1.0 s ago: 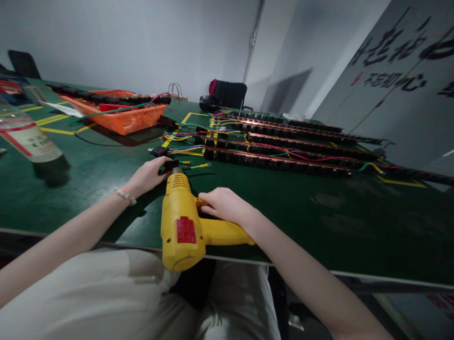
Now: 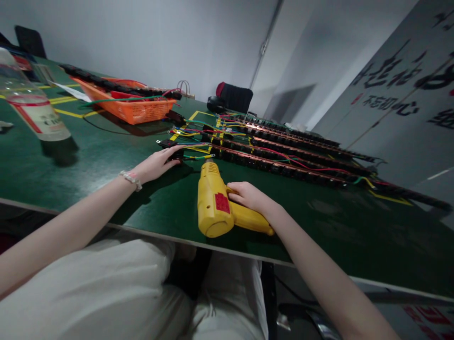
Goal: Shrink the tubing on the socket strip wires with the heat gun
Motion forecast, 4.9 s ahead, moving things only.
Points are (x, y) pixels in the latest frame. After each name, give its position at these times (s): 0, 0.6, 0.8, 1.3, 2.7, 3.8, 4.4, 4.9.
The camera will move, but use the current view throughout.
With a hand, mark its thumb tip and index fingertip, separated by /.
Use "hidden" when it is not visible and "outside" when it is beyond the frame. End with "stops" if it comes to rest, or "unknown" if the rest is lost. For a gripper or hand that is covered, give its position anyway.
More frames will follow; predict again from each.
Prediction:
yellow heat gun: (219, 202) (221, 202) (221, 201) (190, 210) (221, 203) (194, 209) (221, 201) (195, 208)
right hand: (225, 196)/(228, 199) (228, 195)/(229, 196) (228, 195)/(229, 196) (202, 199)/(205, 199) (224, 195)/(227, 198) (202, 197)/(206, 199) (228, 194)/(230, 196) (205, 197)/(209, 197)

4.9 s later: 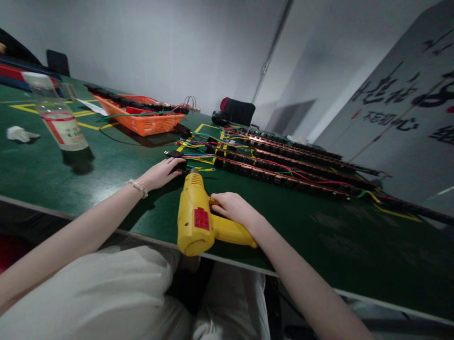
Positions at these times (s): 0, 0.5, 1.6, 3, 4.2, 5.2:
yellow heat gun: (199, 217) (187, 216) (221, 209) (188, 213) (222, 208) (230, 206)
left hand: (182, 172)/(186, 162) (178, 171)/(184, 161) (181, 172)/(184, 161) (178, 172)/(183, 160) (186, 170)/(187, 165) outside
right hand: (210, 207)/(213, 207) (200, 205)/(203, 206) (228, 204)/(231, 207) (202, 205)/(204, 205) (232, 203)/(233, 205) (233, 201)/(233, 206)

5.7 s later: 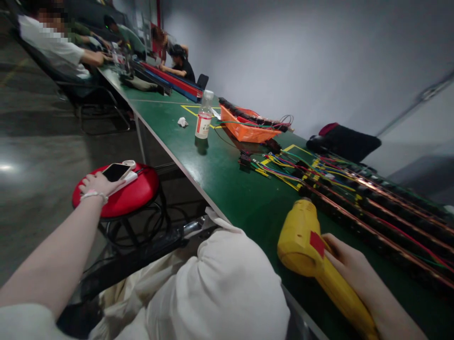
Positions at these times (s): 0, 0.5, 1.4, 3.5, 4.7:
yellow heat gun: (310, 247) (263, 223) hidden hidden hidden
smartphone in a light case: (115, 173) (114, 162) (91, 164) (96, 166) (101, 165)
left hand: (131, 177)/(109, 178) (127, 167)/(111, 171) (71, 159)/(89, 163) (71, 169)/(85, 160) (81, 164)/(91, 161)
right hand: (315, 244)/(315, 245) (224, 153)/(230, 157) (110, 161)/(94, 168) (115, 159)/(100, 164) (118, 167)/(108, 166)

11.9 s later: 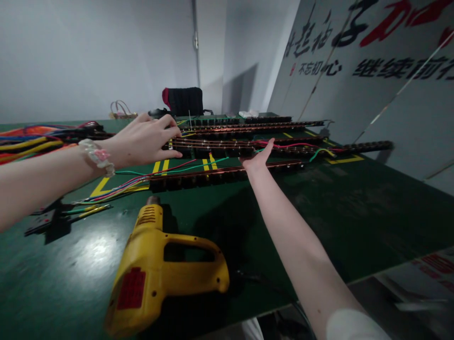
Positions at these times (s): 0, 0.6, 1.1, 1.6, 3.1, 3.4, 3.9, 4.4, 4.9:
short black socket strip with wires: (228, 176) (228, 176) (228, 176) (228, 177) (215, 169) stops
long black socket strip with red and green wires: (245, 149) (254, 149) (244, 142) (241, 153) (244, 177) (241, 172) (246, 173) (242, 183) (242, 183)

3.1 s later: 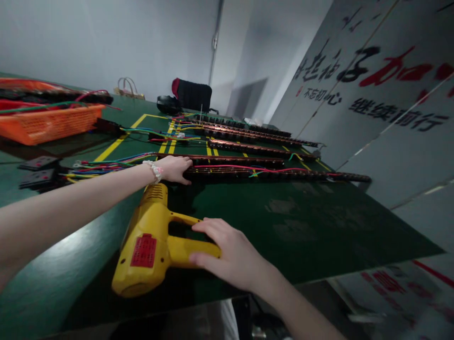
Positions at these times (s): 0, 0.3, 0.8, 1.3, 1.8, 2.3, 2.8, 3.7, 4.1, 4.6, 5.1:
yellow heat gun: (155, 242) (158, 245) (158, 245) (158, 245) (155, 240) (159, 236) (166, 246) (171, 248) (181, 213) (185, 197) (186, 193)
left hand: (196, 184)/(191, 168) (195, 168)/(191, 154) (194, 178)/(194, 161) (187, 168)/(182, 165) (143, 128)/(130, 115) (105, 185)/(114, 181) (91, 197)/(89, 201) (93, 196)/(98, 198) (92, 192)/(99, 195) (89, 190)/(93, 191) (88, 185)/(95, 185)
right hand: (192, 257)/(192, 230) (219, 194)/(220, 182) (206, 187)/(205, 192) (210, 162)/(212, 166) (168, 233)/(172, 206) (136, 311)/(167, 222) (135, 328)/(171, 231) (150, 329)/(173, 243) (166, 259)/(180, 216) (181, 228)/(187, 200) (189, 184)/(191, 185)

